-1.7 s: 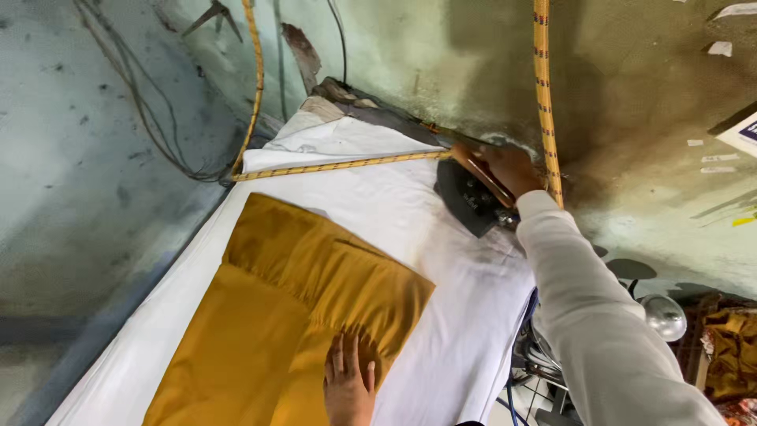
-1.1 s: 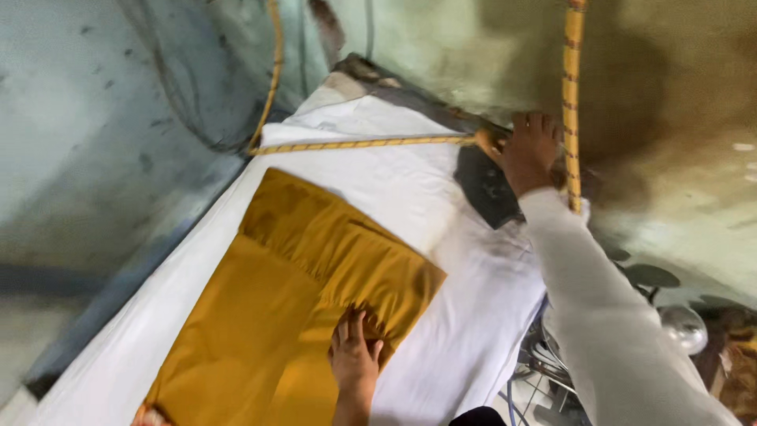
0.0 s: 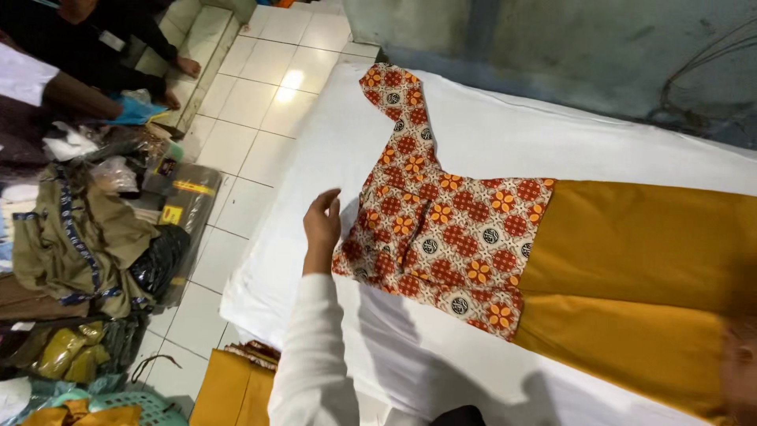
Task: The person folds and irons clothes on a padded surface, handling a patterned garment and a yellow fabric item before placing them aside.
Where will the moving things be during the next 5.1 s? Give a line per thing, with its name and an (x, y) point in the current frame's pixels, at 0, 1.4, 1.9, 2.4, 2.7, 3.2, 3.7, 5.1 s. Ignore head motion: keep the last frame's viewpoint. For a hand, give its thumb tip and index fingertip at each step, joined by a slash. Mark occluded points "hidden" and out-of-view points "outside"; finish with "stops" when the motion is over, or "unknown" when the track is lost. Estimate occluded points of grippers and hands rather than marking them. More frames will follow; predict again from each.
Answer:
mustard yellow dress with patterned bodice: (556, 254) (561, 267) (558, 270) (546, 286) (551, 303) (553, 312) (543, 298) (551, 300)
left hand: (338, 200)/(339, 191) (358, 258)/(357, 251) (362, 218)/(355, 221) (371, 192)/(375, 174) (370, 195)/(371, 182) (366, 189)/(375, 186) (366, 187)/(375, 191) (528, 286)/(552, 274)
right hand: (737, 316)/(730, 331) (532, 291)/(506, 279) (591, 265)/(576, 251) (689, 221)/(685, 196) (747, 314)/(752, 292) (699, 389)/(718, 393) (423, 164)/(432, 145) outside

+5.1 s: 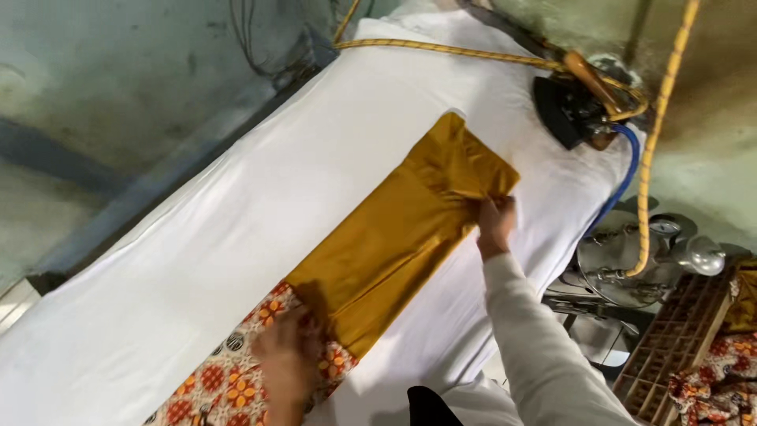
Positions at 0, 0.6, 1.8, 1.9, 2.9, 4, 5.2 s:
mustard yellow dress with patterned bodice: (343, 296) (359, 281) (361, 291) (361, 291) (320, 322) (317, 324) (323, 320)
left hand: (308, 333)/(304, 309) (408, 270)/(399, 258) (484, 249)/(460, 215) (475, 251)/(451, 220) outside outside outside
right hand: (485, 198)/(492, 196) (510, 191)/(508, 190) (471, 199)/(473, 169) (471, 197)/(473, 168) outside outside outside/(228, 418)

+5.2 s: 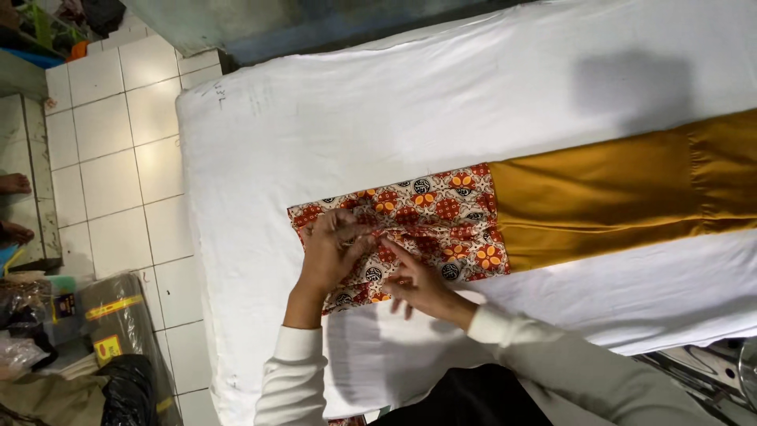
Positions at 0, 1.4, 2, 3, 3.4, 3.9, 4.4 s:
mustard yellow dress with patterned bodice: (520, 217) (529, 212) (529, 212) (539, 211) (538, 217) (443, 229) (443, 233)
left hand: (371, 238)/(369, 236) (352, 217)/(308, 198) (431, 201)/(376, 176) (714, 189)/(689, 147) (689, 191)/(684, 144) (405, 228)/(431, 209) (437, 231)/(410, 211)
right hand: (387, 289)/(386, 241) (449, 228)/(458, 189) (732, 210)/(732, 202) outside (720, 187)/(734, 128) (437, 268)/(435, 219) (564, 196)/(579, 160)

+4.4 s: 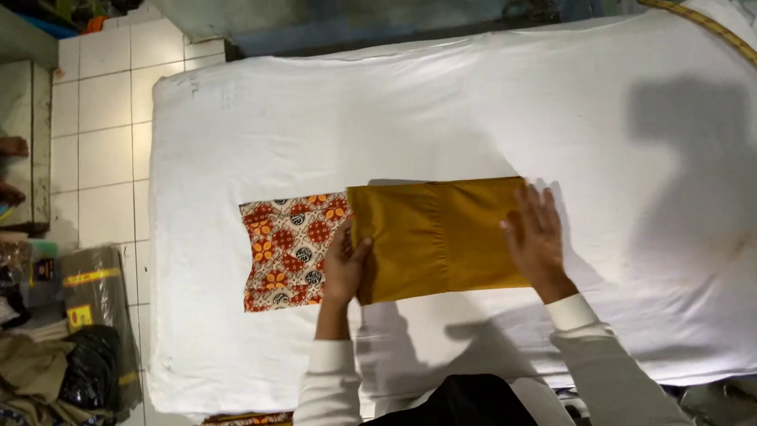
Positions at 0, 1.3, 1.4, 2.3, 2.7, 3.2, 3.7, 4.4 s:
mustard yellow dress with patterned bodice: (390, 243) (372, 246) (371, 246) (385, 242) (381, 243) (355, 245) (304, 246) (305, 250)
left hand: (373, 239)/(353, 217) (319, 265)/(286, 233) (309, 263)/(275, 229) (379, 216)/(366, 191) (376, 227)/(363, 200) (364, 315)/(352, 272) (355, 294)/(357, 301) (250, 304)/(220, 307)
right hand: (501, 221)/(516, 187) (436, 235)/(445, 200) (435, 233)/(443, 198) (491, 237)/(491, 201) (485, 239)/(480, 204) (413, 243)/(413, 209) (221, 274)/(252, 227) (340, 231)/(344, 194)

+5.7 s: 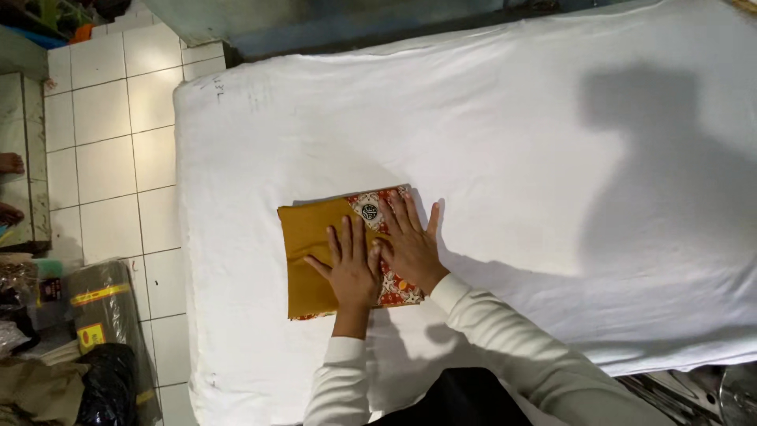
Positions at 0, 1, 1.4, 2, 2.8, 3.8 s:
black iron with wooden handle: hidden outside outside (702, 226) (351, 223) (585, 323)
right hand: (376, 243)/(380, 203) outside outside unknown

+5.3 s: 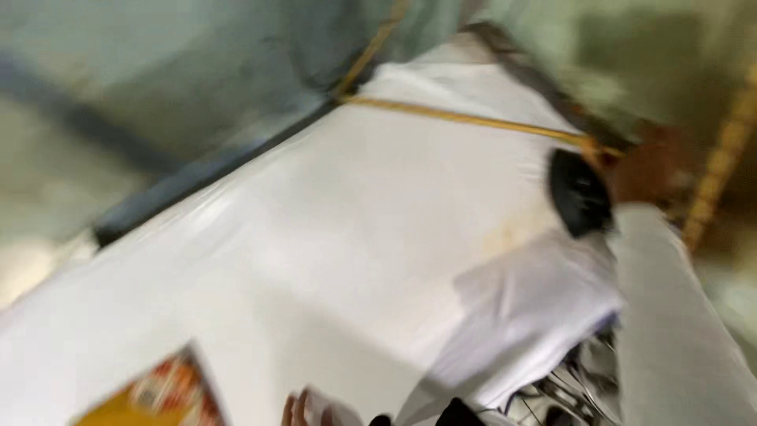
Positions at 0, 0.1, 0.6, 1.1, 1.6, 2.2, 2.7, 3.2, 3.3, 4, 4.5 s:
mustard yellow dress with patterned bodice: (160, 396) (160, 396) (160, 396) outside outside (280, 318) (290, 301) (312, 326) (328, 329) (344, 414) outside
left hand: (325, 407)/(305, 392) (313, 423)/(287, 412) outside outside outside (350, 291)/(354, 266) (365, 382)/(370, 395) (413, 388)/(414, 405) (417, 389)/(414, 401) outside outside
right hand: (586, 145)/(641, 124) (580, 175)/(585, 148) (361, 296)/(351, 297) (258, 378)/(256, 362) (301, 341)/(288, 332) (432, 349)/(407, 335) (415, 295)/(399, 264) (403, 267)/(385, 258) (409, 270)/(401, 259) (429, 272)/(421, 261) outside

